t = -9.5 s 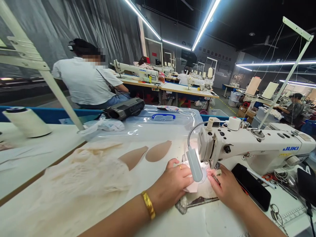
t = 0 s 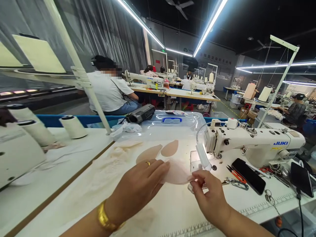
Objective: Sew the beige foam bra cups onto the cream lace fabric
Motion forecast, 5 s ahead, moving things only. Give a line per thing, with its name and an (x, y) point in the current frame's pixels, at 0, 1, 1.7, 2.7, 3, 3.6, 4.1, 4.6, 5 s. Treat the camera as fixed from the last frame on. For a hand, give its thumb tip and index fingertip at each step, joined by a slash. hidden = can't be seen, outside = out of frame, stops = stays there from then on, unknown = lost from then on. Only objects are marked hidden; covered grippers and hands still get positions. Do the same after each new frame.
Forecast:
cream lace piece with foam cup: (177, 174) (195, 176) (198, 173) (197, 169) (186, 186) (188, 204) (190, 198) (192, 196) (191, 183)
left hand: (162, 174)/(169, 173) (193, 182)/(196, 185) (199, 171)/(202, 176) (191, 165)/(195, 171) unknown
right hand: (196, 183)/(191, 178) (207, 181)/(201, 187) (211, 176)/(206, 180) (208, 174)/(206, 176) (194, 186)/(198, 176) (206, 193)/(203, 177) (202, 201)/(204, 179) (198, 203)/(203, 178) (205, 196)/(205, 182)

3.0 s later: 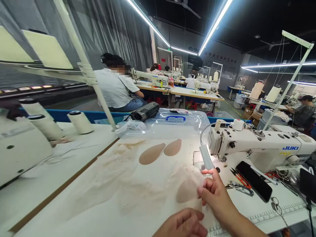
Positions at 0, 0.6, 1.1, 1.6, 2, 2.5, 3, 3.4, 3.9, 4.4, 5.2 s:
cream lace piece with foam cup: (189, 188) (190, 208) (192, 202) (195, 199) (194, 185) (207, 195) (209, 193) (207, 191) (206, 184) (205, 178) (205, 175)
right hand: (196, 189)/(201, 177) (209, 198)/(206, 180) (205, 205)/(207, 181) (201, 208)/(206, 180) (208, 200)/(208, 185) (216, 179)/(209, 186) (217, 176)/(212, 182) (217, 176)/(209, 180) (217, 178)/(212, 184) (222, 169)/(216, 171) (218, 172)/(215, 178)

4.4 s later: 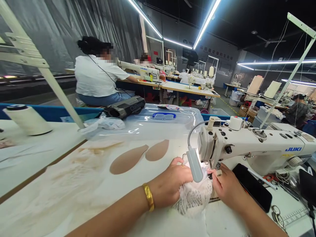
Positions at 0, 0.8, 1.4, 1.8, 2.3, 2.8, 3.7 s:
cream lace piece with foam cup: (196, 188) (197, 185) (196, 181) (196, 180) (197, 178) (197, 177) (191, 172)
left hand: (178, 192)/(188, 191) (183, 217)/(190, 197) unknown
right hand: (217, 176)/(209, 179) (212, 180)/(208, 187) (205, 185)/(200, 187) (206, 182)/(203, 185) (211, 176)/(209, 178) (211, 176)/(208, 178) (208, 184)/(204, 190)

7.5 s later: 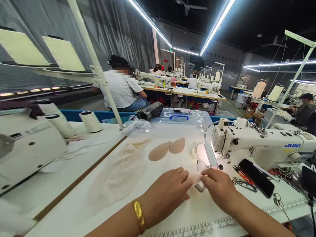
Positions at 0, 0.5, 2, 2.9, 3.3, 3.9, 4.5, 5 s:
cream lace piece with foam cup: (195, 180) (203, 177) (207, 169) (189, 196) (192, 205) (192, 203) (212, 200) (212, 187)
right hand: (208, 178)/(201, 183) (214, 178)/(207, 182) (217, 172)/(215, 177) (198, 204)/(203, 180) (204, 207)/(210, 182) (205, 211)/(209, 185) (210, 187)/(207, 186) (220, 174)/(217, 181)

